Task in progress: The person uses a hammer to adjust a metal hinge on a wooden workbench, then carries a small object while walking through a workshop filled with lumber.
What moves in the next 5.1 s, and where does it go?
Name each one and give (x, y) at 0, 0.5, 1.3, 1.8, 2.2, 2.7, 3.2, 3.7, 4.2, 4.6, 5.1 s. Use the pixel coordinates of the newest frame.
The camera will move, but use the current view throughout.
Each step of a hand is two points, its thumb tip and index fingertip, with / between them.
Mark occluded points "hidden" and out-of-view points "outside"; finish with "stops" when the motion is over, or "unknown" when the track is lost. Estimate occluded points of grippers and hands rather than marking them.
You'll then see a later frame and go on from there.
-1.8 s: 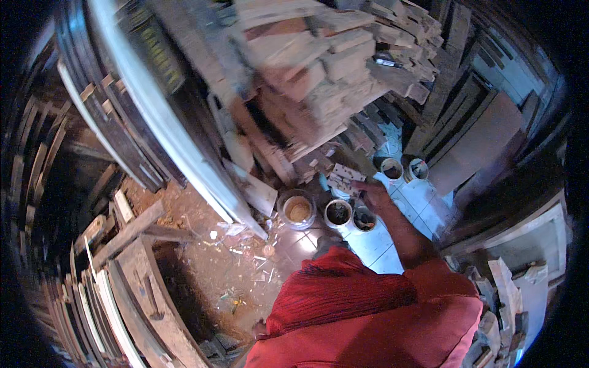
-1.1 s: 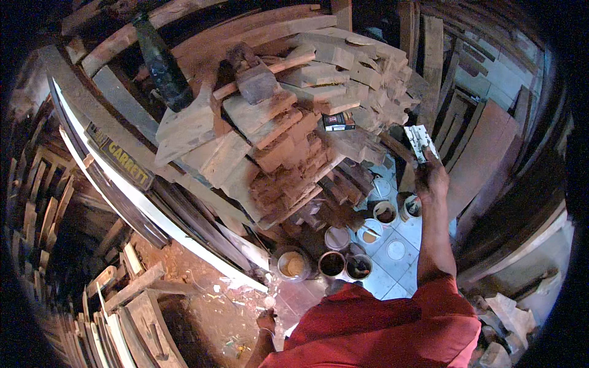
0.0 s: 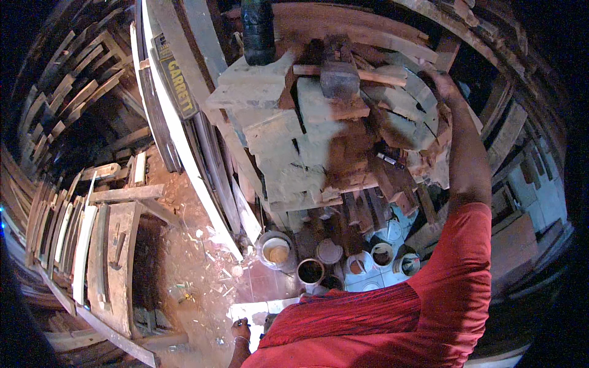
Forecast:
left hand: (245, 318)/(246, 322) (240, 317)/(233, 311) outside outside outside outside outside unknown
right hand: (425, 63)/(427, 69) (413, 159)/(401, 149) (175, 332)/(176, 331) (124, 295)/(125, 296) outside outside outside outside (215, 365)/(215, 361) (164, 330)/(165, 325) (137, 256)/(129, 247)

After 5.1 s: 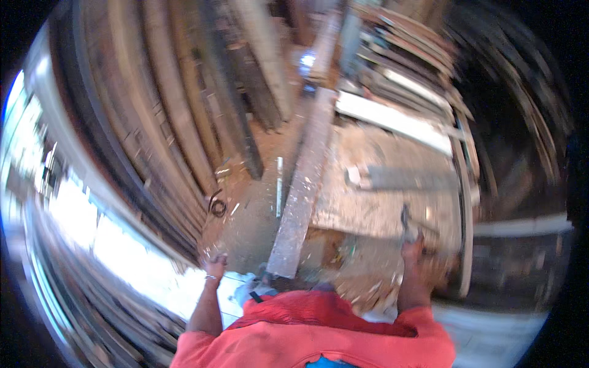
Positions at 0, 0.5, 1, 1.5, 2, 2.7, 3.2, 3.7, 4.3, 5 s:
claw hammer with wooden handle: (415, 223) (398, 212) (228, 249) (141, 263) (77, 254) (67, 217) (59, 196) (76, 180) (79, 155) (84, 131)
left hand: (225, 257)/(226, 256) (267, 355)/(267, 355) (197, 316)/(198, 316) (144, 320)/(147, 320) (95, 305)/(99, 305) (47, 241)/(50, 241) (71, 254)/(72, 256) (60, 228)/(61, 229) (59, 185)/(60, 187) (70, 156)/(71, 159)
right hand: (409, 243)/(420, 232) (399, 214)/(405, 210) (239, 254)/(244, 246) (151, 267)/(154, 261) (84, 257)/(85, 252) (70, 221)/(73, 218) (62, 199)/(65, 196) (78, 187)/(81, 185) (87, 179)/(91, 182) (86, 134)/(88, 137)

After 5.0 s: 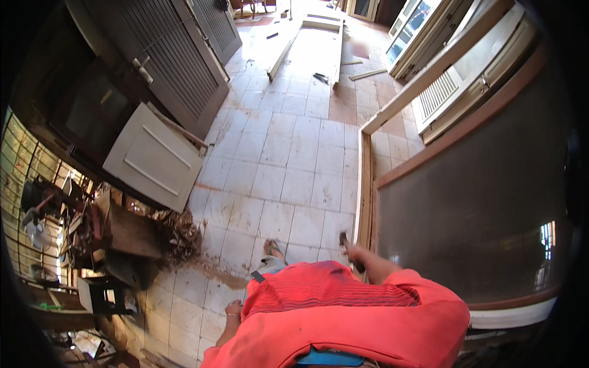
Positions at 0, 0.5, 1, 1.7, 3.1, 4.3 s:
claw hammer with wooden handle: (350, 250) (340, 169) (328, 110) hidden hidden (234, 125)
left hand: (236, 298)/(238, 301) (218, 168)/(218, 171) (238, 137)/(238, 141) (251, 56)/(250, 59) (306, 40)/(306, 44) (339, 112)/(338, 113)
right hand: (338, 250)/(341, 254) (333, 217)/(333, 223) (324, 113)/(322, 114) (322, 97)/(324, 103) (283, 66)/(281, 73) (237, 119)/(238, 120)

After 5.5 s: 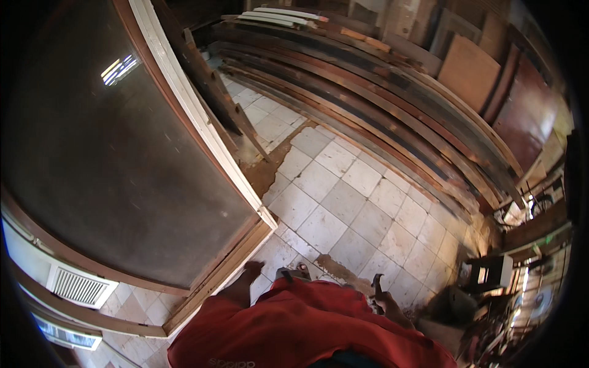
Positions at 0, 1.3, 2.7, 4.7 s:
claw hammer with wooden handle: (378, 291) (283, 79) (203, 41) (185, 53)
left hand: (256, 271)/(255, 265) (243, 80)/(240, 85) (180, 64)/(180, 67) (142, 53)/(143, 53)
right hand: (364, 296)/(364, 297) (288, 82)/(291, 82) (206, 40)/(208, 41) (182, 54)/(186, 52)

